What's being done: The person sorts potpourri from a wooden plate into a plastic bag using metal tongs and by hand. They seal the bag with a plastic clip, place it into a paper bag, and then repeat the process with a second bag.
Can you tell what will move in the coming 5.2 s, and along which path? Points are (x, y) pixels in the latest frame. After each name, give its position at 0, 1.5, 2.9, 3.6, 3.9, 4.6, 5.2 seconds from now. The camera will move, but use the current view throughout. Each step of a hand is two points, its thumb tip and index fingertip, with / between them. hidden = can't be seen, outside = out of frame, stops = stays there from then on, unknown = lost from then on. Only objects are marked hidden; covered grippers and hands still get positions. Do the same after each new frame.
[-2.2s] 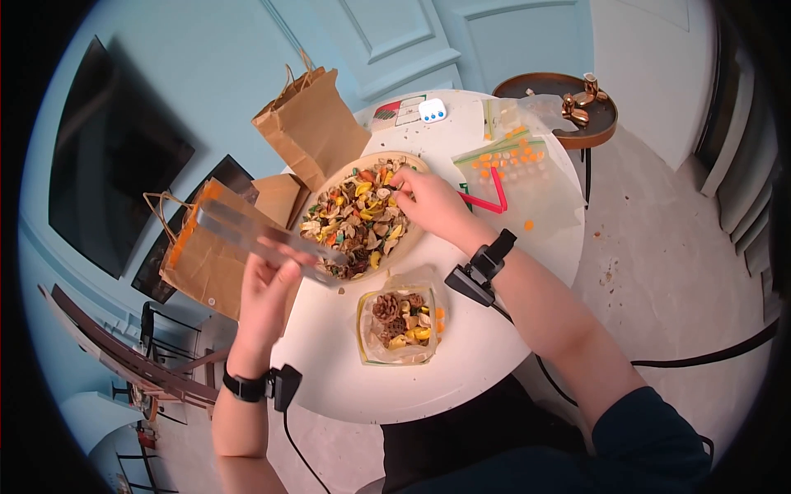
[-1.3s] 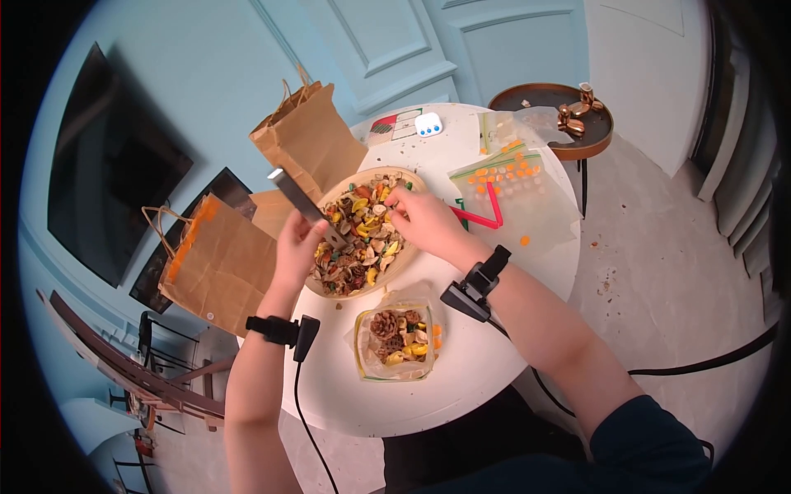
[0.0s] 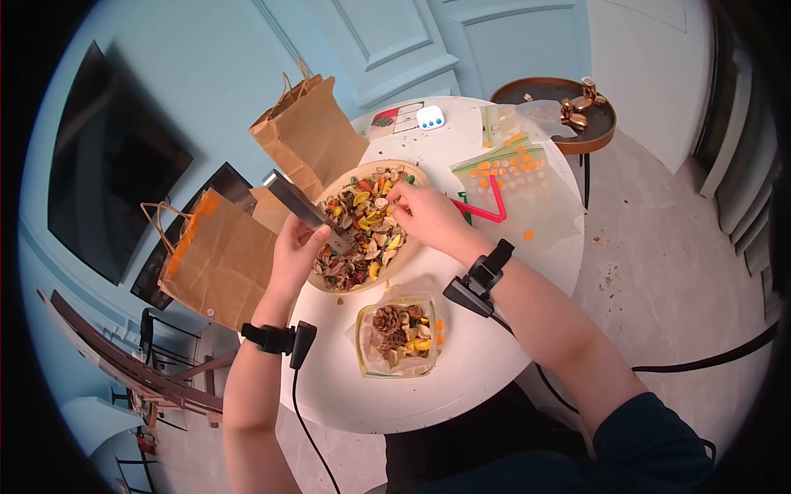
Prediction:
metal tongs: (308, 212) (265, 222) (337, 244) stops
clear zip bag with yellow-green seal: (398, 333) (398, 333) (398, 333) (393, 327) (385, 312) (362, 313) (381, 323)
left hand: (327, 229)/(320, 208) (286, 233)/(276, 214) (321, 250)/(332, 224) (344, 358)/(347, 349) (322, 339)/(323, 333) (299, 361)/(295, 352) (333, 328)/(340, 324)
right hand: (395, 209)/(397, 200) (396, 210)/(397, 202) (397, 212)/(396, 205) (346, 267)/(352, 260) (408, 311)/(403, 287) (361, 296)/(353, 295) (395, 342)/(361, 313)

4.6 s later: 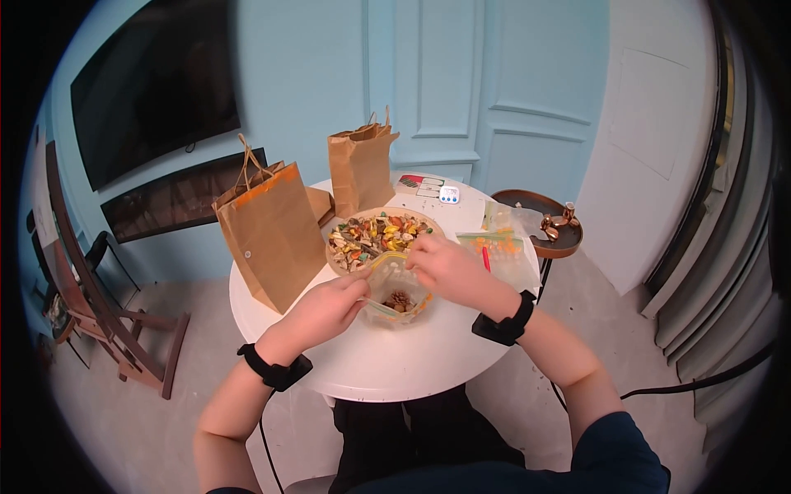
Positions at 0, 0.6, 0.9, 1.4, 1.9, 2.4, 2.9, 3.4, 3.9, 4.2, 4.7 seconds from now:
metal tongs: (366, 248) (366, 248) (366, 248) (366, 248) (367, 255) (360, 239) (405, 199) (418, 219) (419, 209) (421, 238) (420, 226)
clear zip bag with yellow-green seal: (397, 294) (389, 315) (389, 306) (387, 301) (386, 305) (384, 303) stops
large red-orange dried petal: hidden hidden hidden hidden (387, 218) (387, 218) (387, 218) (387, 218) (392, 210) (387, 243) (386, 306)
left hand: (359, 303)/(360, 296) (385, 292)/(383, 295) (377, 280)/(378, 289) (367, 265)/(378, 278) (356, 257)/(371, 270) stops
right hand: (425, 270)/(418, 270) (403, 327)/(385, 299) (394, 303)/(388, 293) (364, 240)/(365, 224) (353, 248)/(356, 229) (358, 238)/(358, 229) (399, 178)/(396, 180) (413, 225)/(417, 217) (417, 215)/(419, 209) (419, 244)/(416, 236) (418, 242)/(415, 224)

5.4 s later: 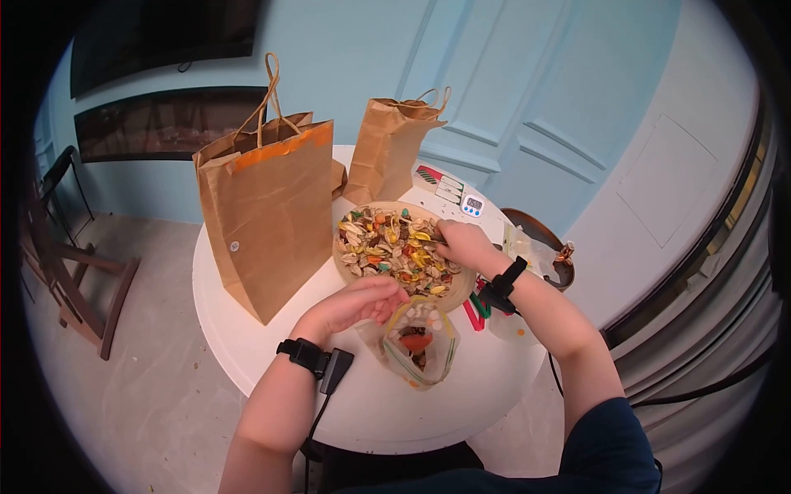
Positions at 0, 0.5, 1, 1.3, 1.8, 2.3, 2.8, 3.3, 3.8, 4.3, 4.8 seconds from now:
metal tongs: (445, 237) (489, 314) (488, 273) (464, 291) (434, 275) (436, 250) (449, 233) (511, 211) (479, 229) (470, 233) (483, 234)
yellow dried pod: (423, 236) (453, 307) (434, 361) stops
left hand: (394, 285)/(405, 301) (397, 284)/(406, 300) (397, 285)/(407, 298) (395, 278)/(402, 273) (385, 263)/(388, 252) (361, 248)/(373, 254) (384, 260)/(385, 238) (369, 252)/(389, 263) (401, 295)/(400, 317) (391, 296)/(402, 320) (390, 296)/(408, 322)
right hand: (440, 247)/(445, 235) (490, 321)/(487, 303) (487, 273)/(482, 261) (461, 263)/(439, 248) (431, 251)/(400, 251) (426, 242)/(393, 248) (408, 262)/(392, 265) (472, 228)/(464, 234) (458, 245)/(456, 251) (448, 250)/(448, 265) (454, 248)/(451, 250)

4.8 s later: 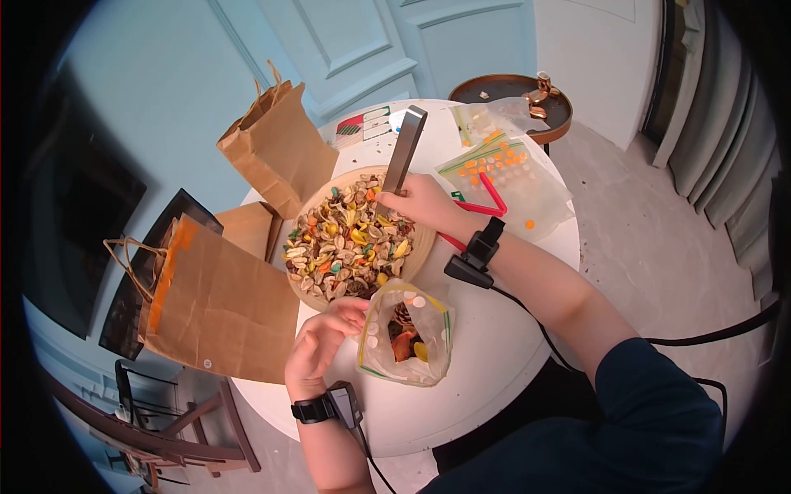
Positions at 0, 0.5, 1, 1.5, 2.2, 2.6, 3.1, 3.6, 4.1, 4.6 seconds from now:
metal tongs: (400, 161) (383, 193) (394, 171) (396, 176) (407, 155) (428, 165) (419, 186) (422, 187) (421, 174) (417, 200)
yellow dried pod: hidden hidden hidden hidden (397, 250) (397, 250) (397, 250) (397, 254) (414, 356) (414, 356)
left hand: (306, 335)/(358, 333) (309, 331)/(361, 332) (310, 331)/(361, 332) (306, 348)/(359, 338) (308, 340)/(363, 331) (309, 333)/(363, 317) (310, 327)/(362, 309) (322, 355)/(372, 334) (321, 336)/(369, 307) (276, 295)/(315, 290)
right hand: (376, 205)/(384, 201) (374, 232)/(383, 223) (378, 210)/(383, 205) (384, 222)/(377, 231) (383, 197)/(394, 192) (406, 198)/(414, 186) (403, 216)/(401, 197) (412, 204)/(403, 213) (399, 213)/(390, 201) (397, 228)/(399, 216)

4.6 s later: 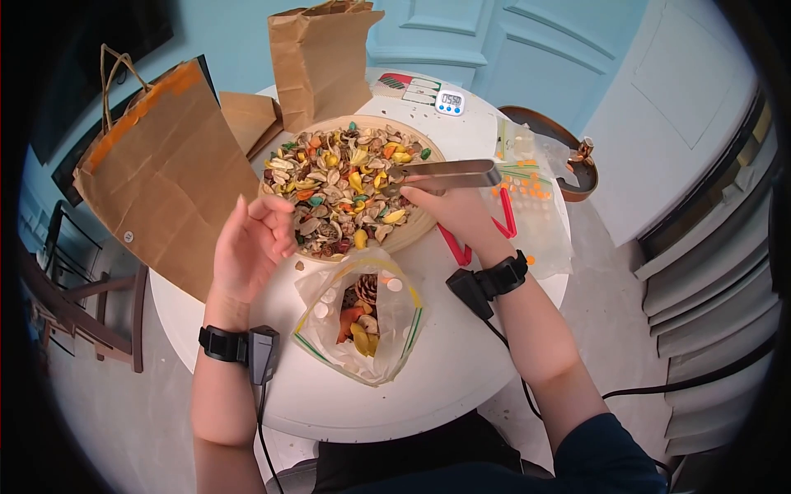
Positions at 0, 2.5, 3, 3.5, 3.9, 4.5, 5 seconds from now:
metal tongs: (442, 177) (430, 174) (449, 157) (444, 160) (436, 167) (429, 171) (266, 120)
right hand: (408, 193)/(412, 183) (400, 191)/(403, 184) (417, 174)/(416, 174) (413, 175)/(412, 171) (401, 189)/(400, 169) (394, 212)/(389, 189) (411, 179)/(409, 178)

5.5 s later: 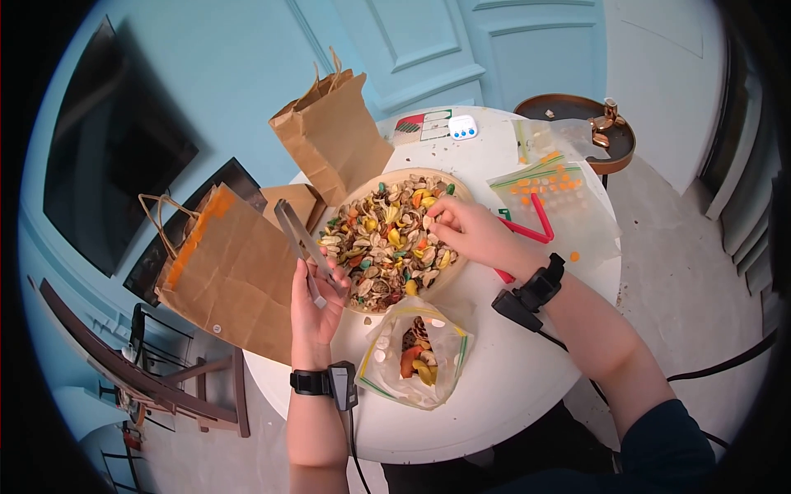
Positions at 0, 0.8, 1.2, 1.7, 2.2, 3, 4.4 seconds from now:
metal tongs: (310, 252) (312, 252) (299, 257) (316, 275) (303, 256) (321, 259) (309, 276)
beige dried petal: hidden hidden (362, 286) (383, 342) hidden hidden hidden
brown textured dried pod: hidden hidden hidden hidden hidden (379, 300) (376, 317)
left hand: (299, 260)/(321, 250) (338, 265)/(331, 248) (312, 262)/(315, 248) (322, 301)/(333, 265) (326, 266)/(322, 248) (351, 274)/(342, 249) (314, 294)/(325, 268)
right hand: (434, 228)/(435, 221) (433, 230)/(434, 222) (434, 230)/(436, 222) (436, 229)/(437, 220) (435, 229)/(435, 222) (434, 229)/(435, 224) (438, 331)/(418, 343)

